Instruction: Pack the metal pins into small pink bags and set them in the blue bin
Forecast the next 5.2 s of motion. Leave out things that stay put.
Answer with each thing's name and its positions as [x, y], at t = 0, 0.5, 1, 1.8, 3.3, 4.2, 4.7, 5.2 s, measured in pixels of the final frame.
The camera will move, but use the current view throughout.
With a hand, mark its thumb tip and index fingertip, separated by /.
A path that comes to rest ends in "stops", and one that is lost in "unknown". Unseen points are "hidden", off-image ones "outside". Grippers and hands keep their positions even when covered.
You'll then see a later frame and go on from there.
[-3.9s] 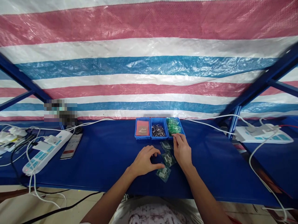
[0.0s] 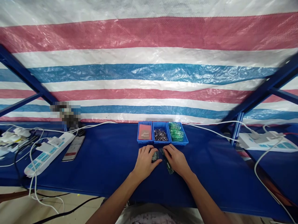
left hand: [161, 159]/[158, 151] [160, 159]/[159, 153] [157, 156]/[159, 155] [157, 156]/[160, 155] [155, 153]/[157, 151] [159, 157]/[158, 149] [160, 159]/[158, 148] [161, 159]/[159, 149]

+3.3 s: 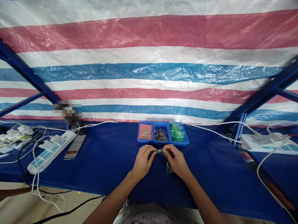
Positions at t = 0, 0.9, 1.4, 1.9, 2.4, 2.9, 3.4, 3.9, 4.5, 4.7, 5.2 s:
left hand: [155, 152]/[157, 151] [159, 156]/[158, 148] [160, 158]/[158, 148] [161, 159]/[159, 149] [161, 158]/[159, 150] [159, 155]/[157, 150] [156, 153]/[157, 149] [157, 155]/[157, 148] stops
right hand: [165, 149]/[163, 152] [163, 151]/[162, 153] [164, 151]/[162, 153] [163, 151]/[162, 153] [161, 154]/[160, 151] [161, 154]/[159, 149] [161, 152]/[160, 151] [160, 153]/[158, 153] [161, 152]/[160, 156] [162, 151]/[162, 156] [162, 150]/[162, 155]

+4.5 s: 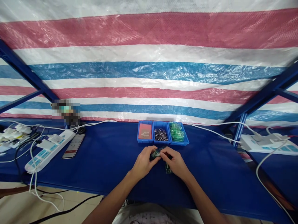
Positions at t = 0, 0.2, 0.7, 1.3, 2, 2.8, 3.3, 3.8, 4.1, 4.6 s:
left hand: [159, 157]/[158, 149] [158, 157]/[158, 149] [157, 156]/[158, 150] [156, 156]/[158, 150] [157, 154]/[157, 148] [159, 156]/[158, 147] [159, 156]/[157, 147] [154, 152]/[156, 146] stops

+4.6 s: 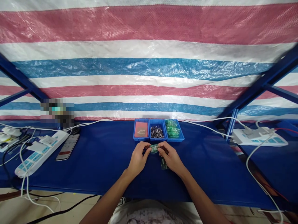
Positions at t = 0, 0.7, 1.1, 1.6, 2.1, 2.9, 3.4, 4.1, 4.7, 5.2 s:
left hand: [150, 148]/[152, 146] [150, 147]/[151, 150] [149, 148]/[151, 148] [148, 146]/[150, 146] [149, 147]/[150, 148] [148, 146]/[148, 148] [151, 148]/[151, 149] [154, 151]/[153, 154] [153, 151]/[153, 153] [153, 151]/[154, 151]

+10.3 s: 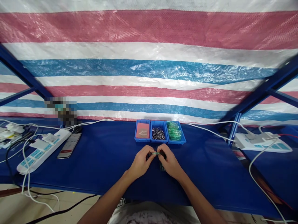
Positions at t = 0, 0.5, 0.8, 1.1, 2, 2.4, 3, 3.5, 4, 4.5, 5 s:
small green bag of metal pins: [156, 153] [154, 151] [155, 151] [155, 152] [156, 152] [155, 152] [155, 150] [155, 149] [154, 148] stops
left hand: [155, 154]/[156, 155] [153, 151]/[153, 153] [154, 152]/[155, 153] [155, 153]/[156, 151] [154, 153]/[154, 153] [154, 153]/[154, 151] [152, 151]/[157, 144] [149, 149]/[156, 143] [153, 150]/[155, 151] [153, 150]/[153, 154] [152, 149]/[150, 154]
right hand: [160, 155]/[159, 155] [161, 153]/[159, 153] [159, 152]/[158, 153] [160, 152]/[157, 155] [161, 154]/[158, 155] [161, 153]/[157, 153] [161, 149]/[160, 149] [160, 149]/[158, 146] [159, 148]/[158, 148] [160, 148]/[160, 153] [158, 149]/[159, 151]

